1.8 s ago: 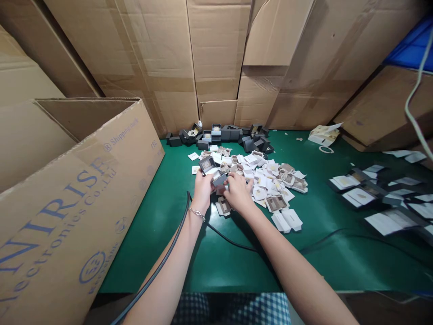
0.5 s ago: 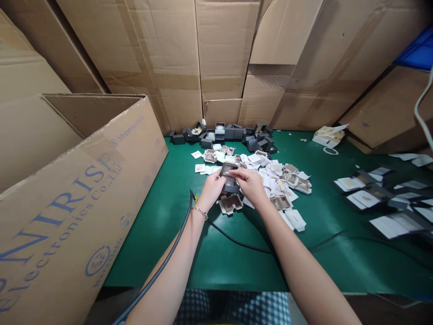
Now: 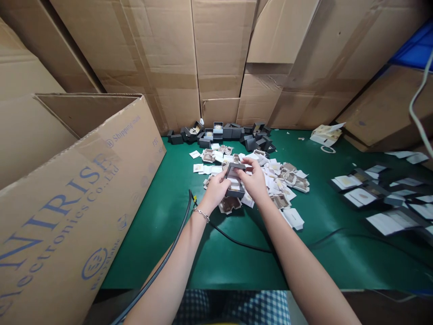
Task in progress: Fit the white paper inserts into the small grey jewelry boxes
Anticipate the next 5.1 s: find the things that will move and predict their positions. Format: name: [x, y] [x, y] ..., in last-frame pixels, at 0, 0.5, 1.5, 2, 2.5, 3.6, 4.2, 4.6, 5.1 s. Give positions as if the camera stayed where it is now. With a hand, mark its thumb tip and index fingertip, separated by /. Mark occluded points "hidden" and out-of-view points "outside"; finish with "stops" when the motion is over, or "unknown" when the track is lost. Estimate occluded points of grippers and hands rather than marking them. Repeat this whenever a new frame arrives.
small grey hinged jewelry box: [235, 180] [238, 181] [197, 170] [202, 169] [206, 166] [211, 170] [217, 171] stops
flat white lid insert: [235, 172] [238, 172] [191, 167] [195, 165] [199, 160] [202, 169] [209, 168] [208, 167] hidden
white moulded ring slot insert: [230, 205] [230, 205] [230, 205] [223, 200] [235, 175] [232, 170] [236, 173] [238, 168] [226, 174]
left hand: [229, 183]/[236, 169] [232, 184]/[239, 176] [198, 170]/[199, 170] [204, 170]/[197, 171] [210, 170]/[200, 160] [218, 167]/[219, 164] [225, 170]/[225, 164] [221, 171]/[220, 168] [224, 169]/[221, 166]
right hand: [236, 169]/[240, 162] [236, 172]/[236, 172] [234, 177]/[232, 179] [222, 206]/[222, 194] [234, 171]/[235, 165] [237, 174]/[231, 163] [229, 176]/[230, 163] [235, 171]/[238, 159] [226, 177]/[226, 168]

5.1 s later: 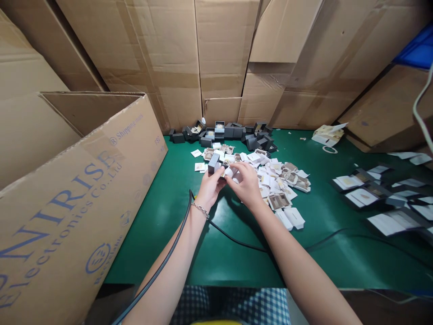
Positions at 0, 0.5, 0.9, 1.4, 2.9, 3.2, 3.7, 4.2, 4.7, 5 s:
small grey hinged jewelry box: [218, 168] [217, 167] [220, 167] [221, 167] [227, 170] [227, 169] [219, 168] [218, 168] [221, 172] [224, 168]
white moulded ring slot insert: [228, 172] [226, 172] [227, 174] [230, 172] hidden hidden [227, 175] [220, 177] [223, 176] [227, 174]
left hand: [226, 168]/[222, 165] [223, 171]/[220, 164] [222, 165]/[224, 164] [219, 164]/[225, 164] [229, 168]/[233, 167] [227, 167]/[233, 166] [214, 161]/[222, 162] [208, 158]/[221, 161] [219, 163]/[226, 165] [225, 177]/[226, 167]
right hand: [228, 176]/[228, 167] [225, 177]/[225, 167] [226, 176]/[225, 168] [228, 173]/[228, 166] [228, 178]/[225, 176] [228, 177]/[228, 176] [235, 170]/[227, 166] [226, 178]/[218, 171] [227, 175]/[223, 173] [230, 171]/[228, 169]

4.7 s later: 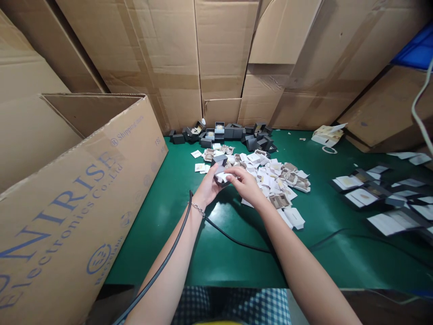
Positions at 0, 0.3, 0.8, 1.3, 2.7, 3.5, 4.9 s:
flat white lid insert: [219, 169] [221, 164] [222, 165] [222, 165] [220, 158] hidden [221, 165]
left hand: [219, 164]/[226, 166] [225, 178]/[226, 167] [226, 177]/[226, 169] [227, 177]/[226, 168] [233, 178]/[223, 161] [236, 179]/[226, 164] [222, 184]/[223, 168]
right hand: [227, 176]/[223, 174] [230, 171]/[228, 169] [231, 171]/[229, 169] [231, 171]/[229, 169] [231, 171]/[230, 167] [234, 168]/[231, 166] [226, 178]/[223, 174]

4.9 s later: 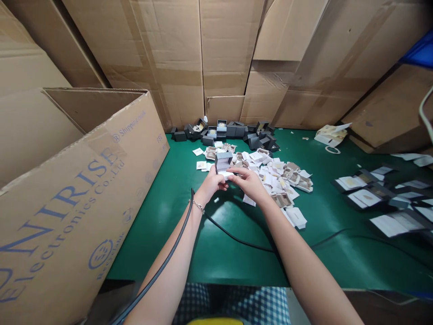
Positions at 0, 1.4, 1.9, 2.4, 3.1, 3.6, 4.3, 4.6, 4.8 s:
left hand: [223, 182]/[225, 166] [229, 178]/[222, 160] [231, 174]/[225, 164] [233, 175]/[227, 162] [233, 179]/[228, 163] [234, 171]/[230, 168] [230, 170]/[225, 179] [232, 174]/[224, 181] [232, 175]/[226, 181]
right hand: [228, 176]/[225, 172] [229, 176]/[226, 168] [230, 175]/[227, 169] [229, 171]/[229, 172] [229, 174]/[230, 173] [232, 170]/[236, 177] [232, 171]/[239, 181] stops

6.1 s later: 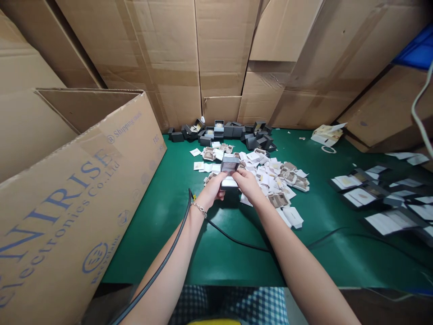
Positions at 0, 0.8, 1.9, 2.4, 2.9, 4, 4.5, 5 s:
small grey hinged jewelry box: [230, 172] [229, 175] [243, 173] [290, 170] [347, 168] stops
flat white lid insert: [230, 165] [229, 173] [245, 165] hidden hidden [353, 165] stops
white moulded ring slot insert: [229, 181] [229, 187] [243, 178] hidden hidden [342, 169] stops
small grey hinged jewelry box: hidden hidden hidden hidden hidden [264, 144] [232, 164] [214, 162]
left hand: [228, 173]/[228, 181] [229, 175]/[231, 171] [232, 171]/[234, 170] [238, 185]/[243, 184] [240, 186]/[243, 185] [232, 177]/[235, 168] [227, 173]/[227, 173] [220, 168]/[218, 162]
right hand: [231, 173]/[233, 179] [230, 175]/[227, 175] [254, 161]/[248, 155] unknown

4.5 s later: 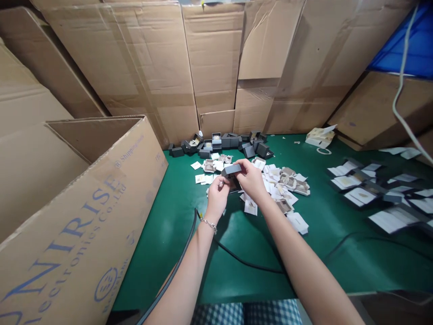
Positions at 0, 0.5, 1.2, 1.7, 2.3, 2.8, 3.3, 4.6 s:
small grey hinged jewelry box: [233, 176] [215, 175] [220, 176] [220, 176] [227, 182] [222, 177] [227, 179] [226, 186]
flat white lid insert: hidden hidden hidden [245, 182] [235, 173] [226, 181] [229, 184] hidden
left hand: [229, 184]/[229, 185] [221, 180]/[219, 174] [231, 184]/[224, 182] [227, 181]/[225, 184] [223, 178]/[229, 189] [226, 183]/[228, 181] [234, 187]/[225, 187] [225, 183]/[225, 182]
right hand: [236, 173]/[232, 166] [241, 200]/[244, 200] [245, 198]/[243, 198] [247, 178]/[248, 180] [241, 180]/[239, 178] [233, 181]/[230, 177] [232, 180]/[232, 184] [229, 184]/[230, 190]

